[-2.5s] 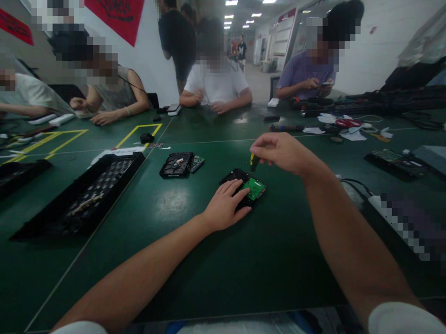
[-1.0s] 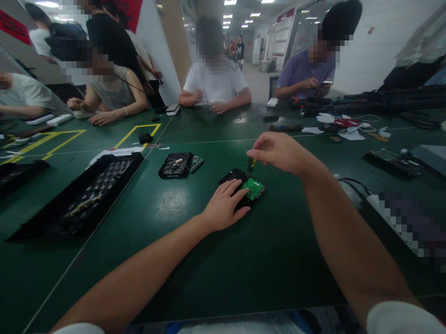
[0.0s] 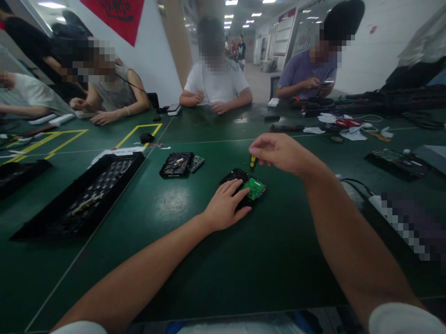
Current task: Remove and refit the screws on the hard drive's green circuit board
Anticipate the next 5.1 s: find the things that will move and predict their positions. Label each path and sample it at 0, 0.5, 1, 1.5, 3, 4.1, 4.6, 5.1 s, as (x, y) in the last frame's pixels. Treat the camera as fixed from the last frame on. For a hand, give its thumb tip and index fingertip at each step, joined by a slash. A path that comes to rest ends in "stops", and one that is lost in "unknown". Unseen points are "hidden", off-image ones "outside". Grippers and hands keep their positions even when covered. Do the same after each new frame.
right hand: (245, 153)/(251, 153) (248, 154)/(250, 153) (247, 152)/(252, 152) (246, 155)/(254, 153) (249, 152)/(248, 151) (246, 158)/(240, 155) (244, 156)/(242, 154) (249, 155)/(246, 155)

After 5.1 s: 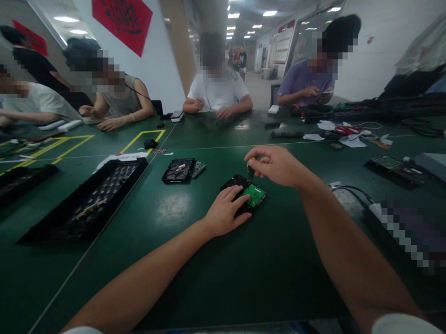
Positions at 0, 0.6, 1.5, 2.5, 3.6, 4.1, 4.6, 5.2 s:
small yellow and black screwdriver: (251, 171) (253, 166) (257, 164) (256, 160) (256, 157) (257, 156) (255, 157) (257, 160)
left hand: (250, 215)/(251, 196) (249, 213)/(251, 195) (250, 212)/(250, 190) (252, 215)/(242, 183) (254, 209)/(247, 186) unknown
right hand: (250, 163)/(246, 163) (252, 161)/(248, 160) (257, 159)/(252, 159) (259, 157)/(256, 156) (258, 152)/(259, 152) (259, 152)/(257, 150) (255, 150)/(254, 151) (255, 153)/(255, 153)

